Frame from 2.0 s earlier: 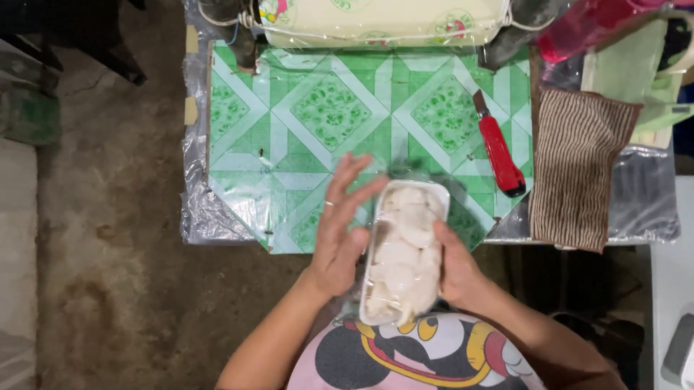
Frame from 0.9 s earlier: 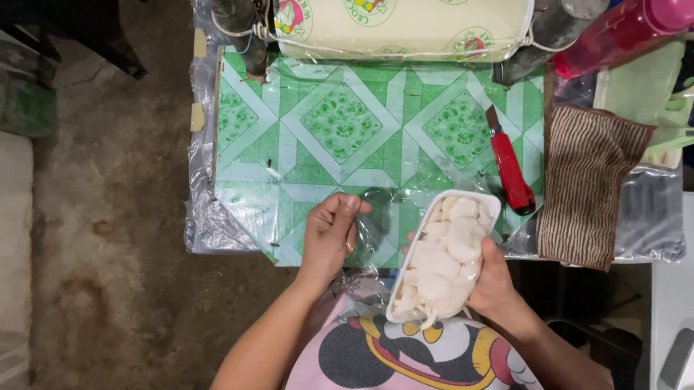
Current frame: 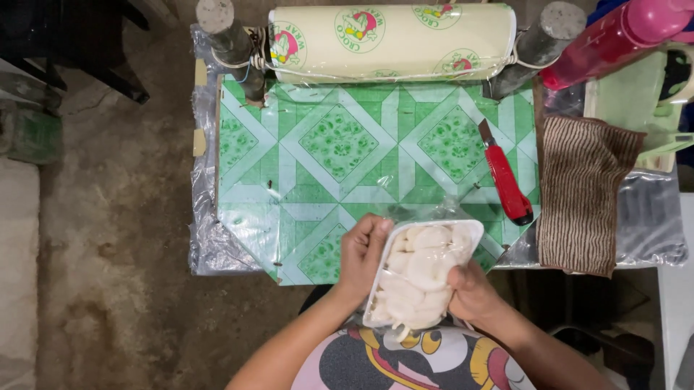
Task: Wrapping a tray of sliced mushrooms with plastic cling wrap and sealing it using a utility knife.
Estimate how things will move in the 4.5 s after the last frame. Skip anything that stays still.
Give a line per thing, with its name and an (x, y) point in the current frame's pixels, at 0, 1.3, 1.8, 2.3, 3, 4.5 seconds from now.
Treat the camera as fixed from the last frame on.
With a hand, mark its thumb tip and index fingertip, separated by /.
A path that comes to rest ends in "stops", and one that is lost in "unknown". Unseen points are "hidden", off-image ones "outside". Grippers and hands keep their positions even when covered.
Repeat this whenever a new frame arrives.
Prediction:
white foam tray of mushrooms: (421, 274) (424, 286) (446, 283) (507, 288) (380, 218) (356, 220)
sheet of clear cling wrap: (421, 263) (424, 267) (449, 275) (495, 271) (378, 220) (353, 222)
left hand: (387, 217)/(394, 232) (423, 265)/(421, 238) (423, 242)/(414, 255) (487, 239)/(507, 224) (375, 170)/(361, 194) (378, 197)/(388, 202)
right hand: (465, 278)/(410, 237) (461, 290)/(441, 177) (498, 247)/(456, 210) (587, 278)/(526, 271) (531, 230)/(461, 209) (452, 325)/(438, 309)

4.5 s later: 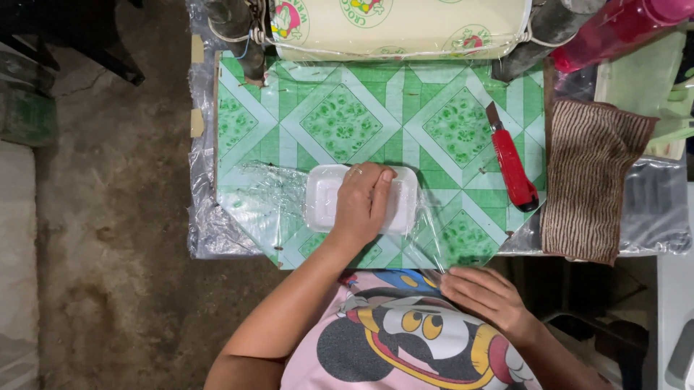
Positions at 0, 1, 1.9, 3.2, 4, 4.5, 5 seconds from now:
left hand: (384, 175)/(394, 181) (415, 191)/(413, 169) (413, 182)/(413, 167) (430, 189)/(422, 158) (455, 143)/(461, 138) (467, 173)/(464, 165) (421, 194)/(414, 143)
right hand: (455, 303)/(441, 288) (470, 176)/(481, 158) (453, 210)/(456, 205) (454, 225)/(464, 207) (441, 262)/(440, 270) (445, 234)/(480, 180) (453, 189)/(441, 165)

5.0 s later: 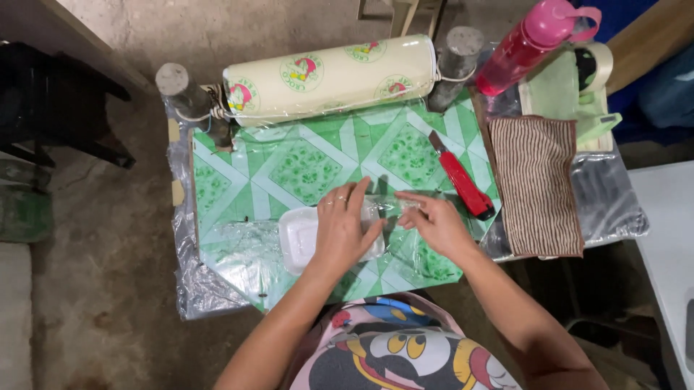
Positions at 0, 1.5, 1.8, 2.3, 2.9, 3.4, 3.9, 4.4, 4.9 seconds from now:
left hand: (383, 223)/(366, 180) (391, 241)/(386, 240) (397, 246)/(384, 245) (399, 239)/(402, 227) (396, 232)/(401, 222) (391, 226)/(388, 227) (389, 227)/(379, 233) (368, 200)/(362, 207) (368, 203)/(367, 205)
right hand: (410, 214)/(394, 195) (438, 218)/(427, 222) (443, 221)/(429, 219) (416, 286)/(424, 233) (439, 266)/(443, 248) (432, 228)/(419, 235) (452, 201)/(439, 213) (427, 195)/(424, 203) (419, 201)/(423, 202)

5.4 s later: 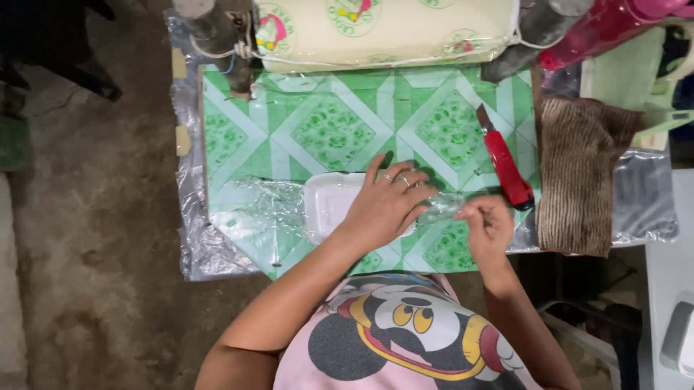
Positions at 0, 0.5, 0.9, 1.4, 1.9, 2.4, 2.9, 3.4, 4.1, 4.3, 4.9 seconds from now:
left hand: (426, 207)/(431, 193) (427, 217)/(425, 217) (428, 219)/(422, 218) (432, 215)/(423, 213) (425, 204)/(430, 191) (424, 208)/(416, 203) (425, 212)/(415, 207) (427, 215)/(416, 209) (429, 222)/(420, 207) (431, 224)/(427, 200) (430, 228)/(426, 198)
right hand: (468, 206)/(467, 206) (455, 197)/(456, 193) (461, 199)/(460, 187) (474, 202)/(470, 199) (461, 189)/(455, 193) (442, 211)/(458, 202) (482, 214)/(484, 212) (484, 192)/(493, 187) (457, 205)/(461, 196) (459, 217)/(463, 210) (439, 209)/(426, 185)

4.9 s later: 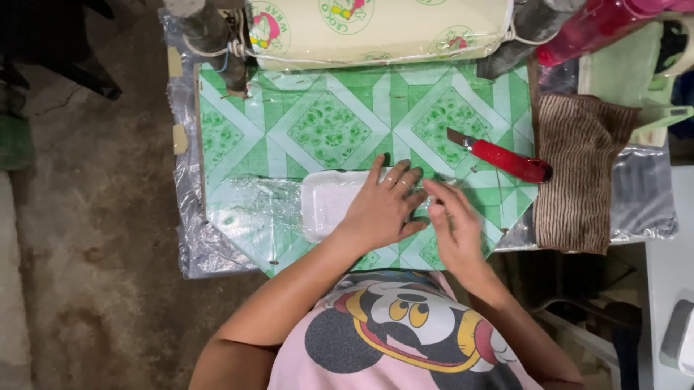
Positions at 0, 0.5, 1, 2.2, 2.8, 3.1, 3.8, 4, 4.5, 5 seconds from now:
sheet of clear cling wrap: (355, 204) (346, 206) (346, 206) (342, 210) (324, 214) (339, 208) (334, 213) (343, 209) (335, 211) (336, 209)
left hand: (426, 226)/(422, 195) (326, 196)/(325, 184) (244, 222)/(234, 220) (266, 278)/(256, 268) (164, 248)/(173, 251) (261, 237)/(242, 209) (189, 248)/(176, 250) (286, 256)/(270, 247) (223, 263)/(219, 265) (205, 230)/(206, 225)
right hand: (435, 206)/(422, 182) (436, 196)/(440, 169) (300, 241)/(286, 181) (306, 264)/(291, 181) (306, 270)/(284, 210) (312, 270)/(288, 212) (308, 272)/(280, 230) (308, 274)/(279, 229) (308, 268)/(283, 227) (320, 243)/(343, 228)

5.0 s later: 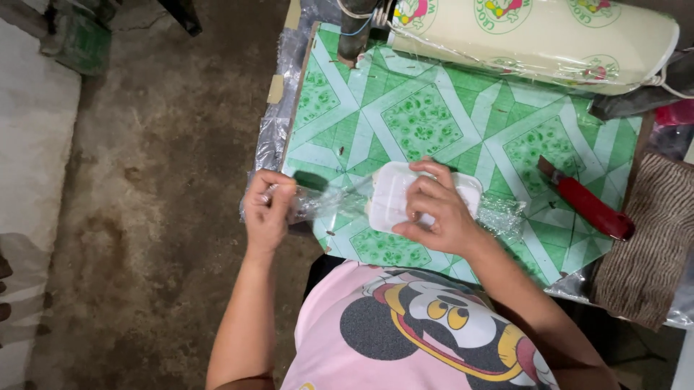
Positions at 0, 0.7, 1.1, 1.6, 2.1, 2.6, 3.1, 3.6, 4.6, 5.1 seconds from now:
white foam tray of mushrooms: (424, 202) (424, 202) (424, 202) (424, 202) (424, 202) (424, 202) (428, 200) (451, 171) (492, 211) (462, 232)
sheet of clear cling wrap: (412, 202) (410, 199) (411, 202) (408, 201) (409, 200) (412, 198) (423, 200) (450, 171) (495, 199) (465, 213)
left hand: (288, 183)/(288, 179) (282, 173)/(287, 173) (285, 177)/(287, 180) (282, 181)/(287, 184) (296, 179)/(296, 180) (276, 167)/(273, 169) (442, 252)/(449, 200) (451, 192)/(449, 153) (489, 170)/(490, 161) (485, 132)/(482, 107)
right hand: (392, 230)/(417, 222) (414, 169)/(422, 177) (400, 174)/(387, 152) (371, 186)/(377, 186) (385, 160)/(398, 166) (509, 148)/(515, 136) (423, 243)/(432, 204) (511, 220)/(571, 174) (573, 168)/(518, 148) (482, 206)/(494, 175)

